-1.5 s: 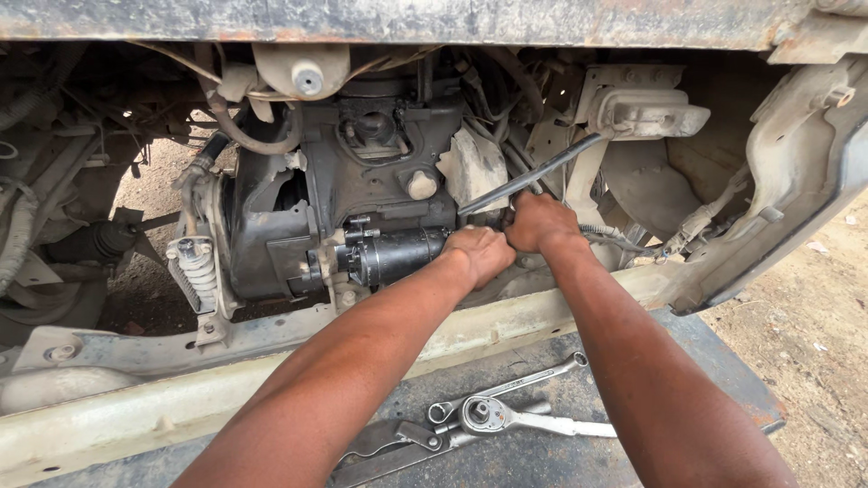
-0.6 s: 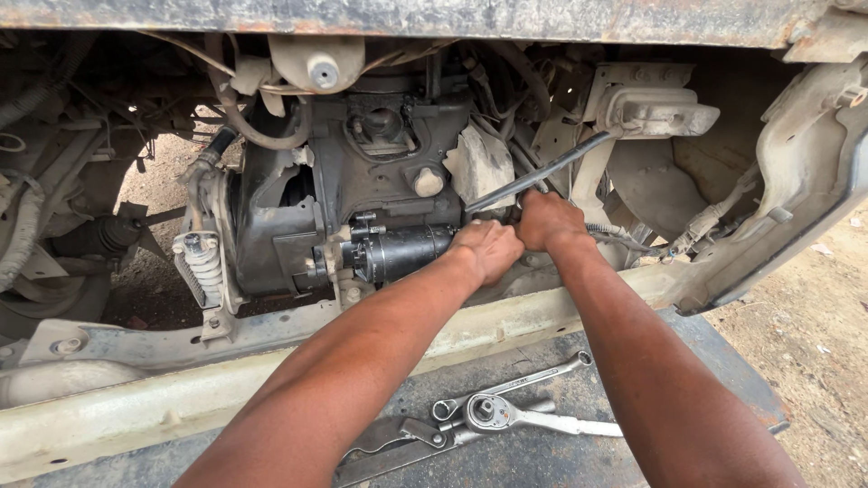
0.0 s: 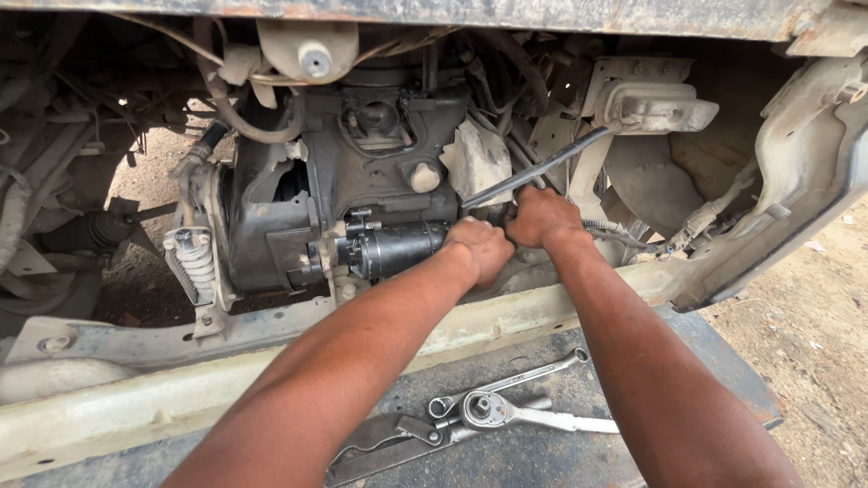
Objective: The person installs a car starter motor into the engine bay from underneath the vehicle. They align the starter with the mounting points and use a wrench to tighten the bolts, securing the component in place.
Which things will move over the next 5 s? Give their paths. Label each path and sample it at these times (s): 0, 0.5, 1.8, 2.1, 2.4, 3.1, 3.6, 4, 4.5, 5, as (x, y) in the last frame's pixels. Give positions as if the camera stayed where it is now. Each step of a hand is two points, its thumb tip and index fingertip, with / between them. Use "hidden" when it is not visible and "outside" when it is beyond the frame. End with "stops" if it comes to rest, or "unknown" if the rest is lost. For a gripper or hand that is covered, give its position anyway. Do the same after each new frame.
black cylindrical starter motor: (396, 248) (395, 247) (387, 229) (406, 250) stops
left hand: (481, 269)/(486, 264) (483, 260)/(484, 260) (468, 257)/(473, 253) (374, 239)/(373, 236) (295, 249)/(323, 258) (293, 273)/(342, 284) (293, 273)/(334, 272) (295, 283)/(339, 287) (306, 279)/(346, 277) (302, 281)/(347, 285)
right hand: (512, 222)/(525, 206) (508, 219)/(520, 203) (499, 248)/(522, 213) (479, 273)/(471, 238) (475, 287)/(469, 249) (457, 254)/(468, 244) (477, 283)/(480, 252) (472, 269)/(473, 254) (473, 283)/(476, 254) (469, 274)/(475, 256)

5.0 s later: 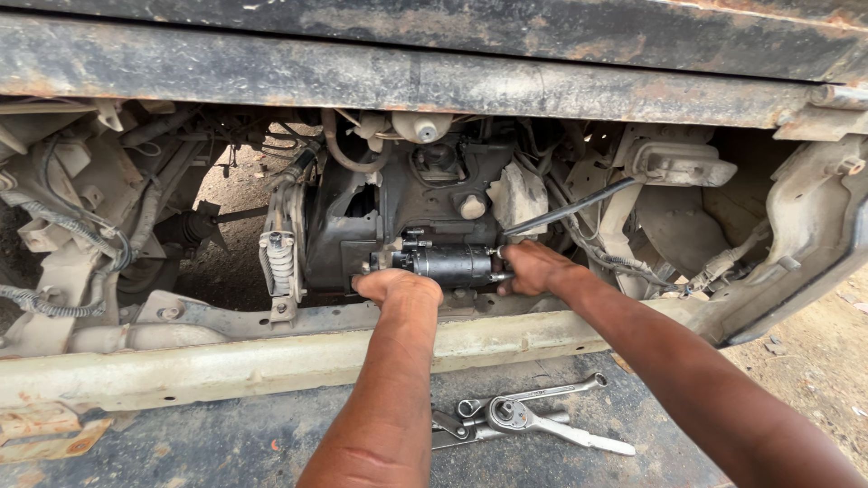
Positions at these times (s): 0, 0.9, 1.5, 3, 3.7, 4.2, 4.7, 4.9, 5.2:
left hand: (360, 282)/(394, 290) (355, 279)/(386, 286) (415, 240)/(320, 205) (418, 248)/(321, 193) stops
right hand: (503, 293)/(510, 278) (494, 288)/(505, 265) (490, 297)/(511, 253) (496, 296)/(477, 237) (506, 286)/(490, 230) (507, 282)/(496, 231) (502, 282)/(489, 235) stops

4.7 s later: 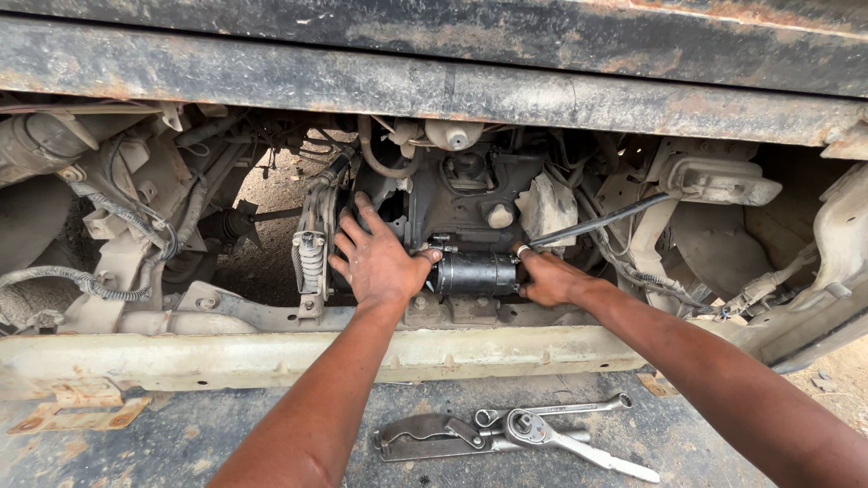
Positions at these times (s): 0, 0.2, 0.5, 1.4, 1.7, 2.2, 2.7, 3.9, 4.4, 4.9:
right hand: (524, 292)/(513, 244) (528, 304)/(513, 244) (530, 291)/(510, 245) (534, 290)/(511, 244) (527, 300)/(511, 247) (529, 294)/(513, 246) (530, 290)/(508, 257) (517, 297)/(512, 249) (518, 294)/(514, 262) (525, 281)/(516, 253)

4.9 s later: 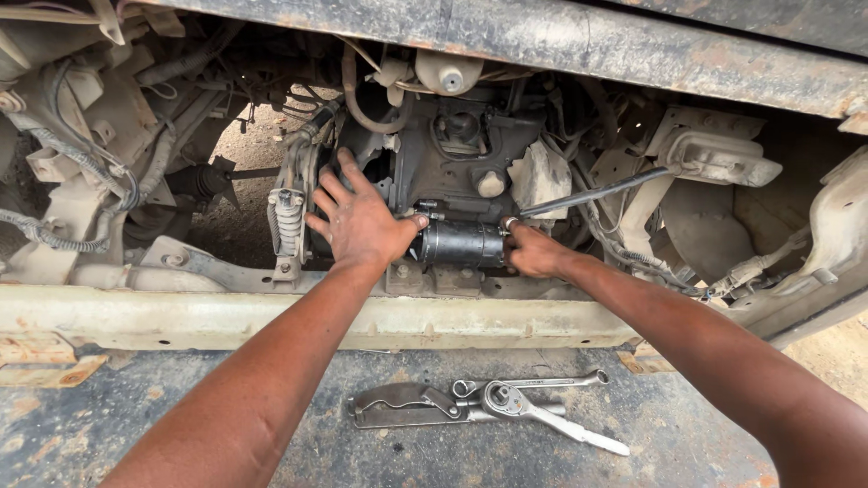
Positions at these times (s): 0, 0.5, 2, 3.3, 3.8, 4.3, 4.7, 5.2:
right hand: (512, 254)/(504, 225) (496, 271)/(499, 223) (510, 260)/(501, 219) (515, 256)/(504, 229) (518, 259)/(503, 221) (514, 256)/(496, 230) (500, 271)/(497, 224) (514, 256)/(508, 207)

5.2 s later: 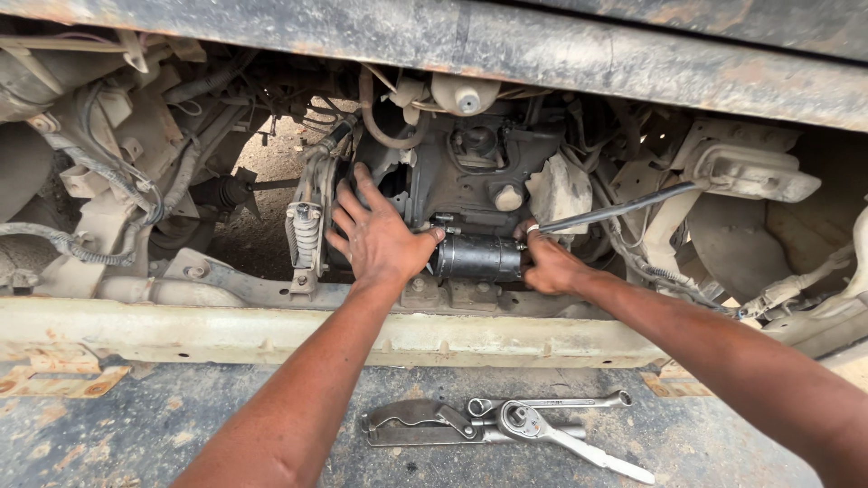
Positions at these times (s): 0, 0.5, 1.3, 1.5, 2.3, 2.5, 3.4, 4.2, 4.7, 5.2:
left hand: (444, 236)/(352, 168) (415, 226)/(427, 242) (386, 242)/(410, 281) (385, 242)/(409, 282) (382, 240)/(409, 281) (383, 242)/(410, 280) (382, 241)/(409, 278) (382, 241)/(409, 278) (382, 243)/(412, 269) (381, 242)/(417, 243)
right hand: (531, 270)/(526, 219) (533, 287)/(515, 239) (534, 291)/(521, 230) (533, 284)/(521, 230) (530, 291)/(521, 230) (534, 283)/(526, 232) (546, 272)/(516, 230) (531, 285)/(521, 237) (531, 271)/(522, 228) (519, 276)/(513, 234)

